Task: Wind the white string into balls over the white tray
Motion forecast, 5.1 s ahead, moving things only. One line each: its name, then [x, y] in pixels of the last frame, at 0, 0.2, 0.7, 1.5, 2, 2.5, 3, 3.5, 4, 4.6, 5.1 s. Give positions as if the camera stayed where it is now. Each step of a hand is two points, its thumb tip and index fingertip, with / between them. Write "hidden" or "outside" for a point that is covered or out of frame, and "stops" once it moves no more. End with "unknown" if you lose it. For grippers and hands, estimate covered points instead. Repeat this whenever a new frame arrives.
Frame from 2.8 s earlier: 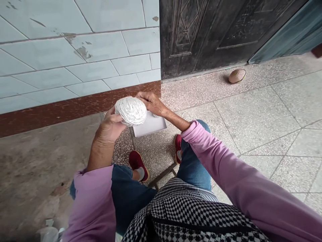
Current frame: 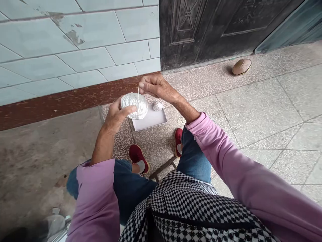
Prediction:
large ball of white string: [134, 106] [140, 110] [114, 92] [135, 108] [139, 109] [114, 96] [130, 105] [140, 108] [137, 108] [117, 97] [124, 103]
left hand: [137, 106]/[132, 99] [139, 110]/[139, 105] [112, 94]/[112, 80] [135, 110]/[134, 102] [136, 112]/[139, 102] [108, 93]/[112, 90] [135, 104]/[127, 98] [141, 107]/[140, 99] [137, 108]/[136, 94] [109, 95]/[114, 94] [131, 99]/[118, 97]
right hand: [130, 79]/[141, 95] [127, 80]/[143, 93] [132, 105]/[138, 110] [131, 82]/[145, 92] [130, 83]/[146, 90] [126, 104]/[133, 110] [135, 91]/[136, 99] [135, 91]/[138, 97] [134, 87]/[142, 93] [134, 100]/[136, 107] [129, 104]/[138, 111]

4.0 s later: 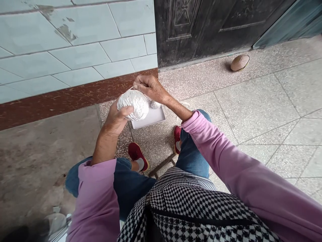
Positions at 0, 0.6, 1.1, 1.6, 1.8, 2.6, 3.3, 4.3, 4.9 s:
large ball of white string: [133, 105] [113, 94] [121, 101] [133, 106] [135, 108] [117, 95] [126, 103] [127, 103] [113, 94]
left hand: [133, 105]/[132, 91] [105, 92]/[110, 92] [128, 96]/[115, 95] [134, 102]/[133, 98] [135, 108]/[135, 100] [105, 95]/[115, 91] [133, 102]/[122, 95] [110, 103]/[125, 87] [98, 90]/[111, 91]
right hand: [130, 84]/[138, 90] [131, 98]/[133, 104] [126, 102]/[135, 108] [124, 84]/[142, 96] [128, 86]/[142, 95] [130, 97]/[134, 104] [123, 92]/[136, 101] [131, 87]/[140, 92] [129, 105]/[134, 111]

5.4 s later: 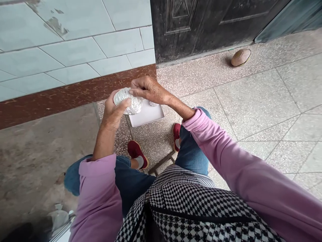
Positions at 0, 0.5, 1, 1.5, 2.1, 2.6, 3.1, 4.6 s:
large ball of white string: [128, 101] [133, 107] [110, 94] [128, 101] [133, 106] [112, 94] [127, 101] [131, 102]
left hand: [131, 100]/[123, 92] [125, 104]/[131, 88] [93, 89]/[107, 87] [133, 99]/[124, 92] [124, 104]/[130, 89] [98, 88]/[109, 86] [129, 96]/[121, 93] [131, 99]/[130, 94]
right hand: [126, 90]/[139, 95] [127, 81]/[140, 87] [127, 100]/[130, 107] [125, 89]/[134, 97] [126, 81]/[139, 88] [129, 97]/[130, 104] [125, 89]/[133, 96] [121, 86]/[137, 95]

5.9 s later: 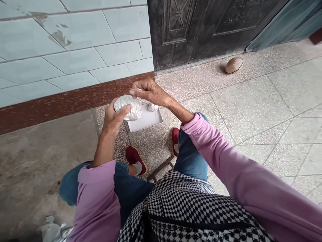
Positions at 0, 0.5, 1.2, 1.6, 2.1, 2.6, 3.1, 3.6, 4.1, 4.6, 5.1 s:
large ball of white string: [128, 108] [130, 112] [110, 102] [132, 111] [116, 105] [109, 104] [131, 112] [132, 110] [134, 109] [121, 104] [114, 103]
left hand: [133, 105]/[127, 100] [121, 110]/[126, 95] [102, 95]/[107, 95] [132, 106]/[130, 102] [98, 103]/[112, 90] [109, 95]/[101, 99] [131, 109]/[128, 105] [137, 110]/[131, 105] [140, 109]/[136, 103] [117, 106]/[122, 95] [127, 106]/[110, 98]
right hand: [120, 90]/[135, 99] [121, 87]/[139, 93] [123, 117]/[131, 121] [121, 87]/[138, 97] [125, 97]/[136, 102] [124, 117]/[129, 124] [124, 96]/[137, 100] [121, 91]/[134, 96] [123, 90]/[133, 95] [112, 90]/[131, 96] [116, 111]/[129, 117]

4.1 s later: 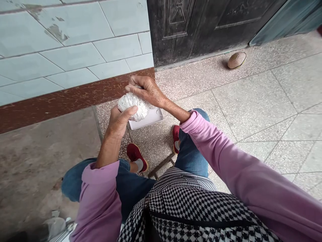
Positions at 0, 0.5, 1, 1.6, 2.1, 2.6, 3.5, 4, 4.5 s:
large ball of white string: [134, 106] [120, 101] [114, 100] [134, 109] [114, 99] [120, 101] [129, 106] [112, 99] [131, 107]
left hand: [139, 106]/[136, 100] [116, 103]/[121, 92] [127, 103]/[110, 95] [136, 110]/[135, 101] [109, 100]/[114, 98] unknown
right hand: [122, 86]/[132, 92] [111, 87]/[131, 93] [115, 108]/[129, 114] [120, 89]/[138, 93] [128, 93]/[133, 99] [123, 104]/[129, 111] [124, 85]/[134, 92] [130, 107]/[135, 113] [122, 94]/[137, 98]

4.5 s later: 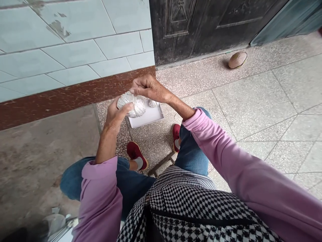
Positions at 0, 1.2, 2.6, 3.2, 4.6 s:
large ball of white string: [132, 104] [118, 97] [135, 106] [132, 106] [130, 98]
left hand: [137, 98]/[132, 91] [120, 103]/[115, 89] [136, 110]/[130, 99] [138, 106]/[130, 97] [114, 88]/[128, 88]
right hand: [123, 91]/[138, 95] [126, 97]/[135, 99] [122, 78]/[139, 95] [116, 82]/[131, 92] [121, 75]/[131, 82]

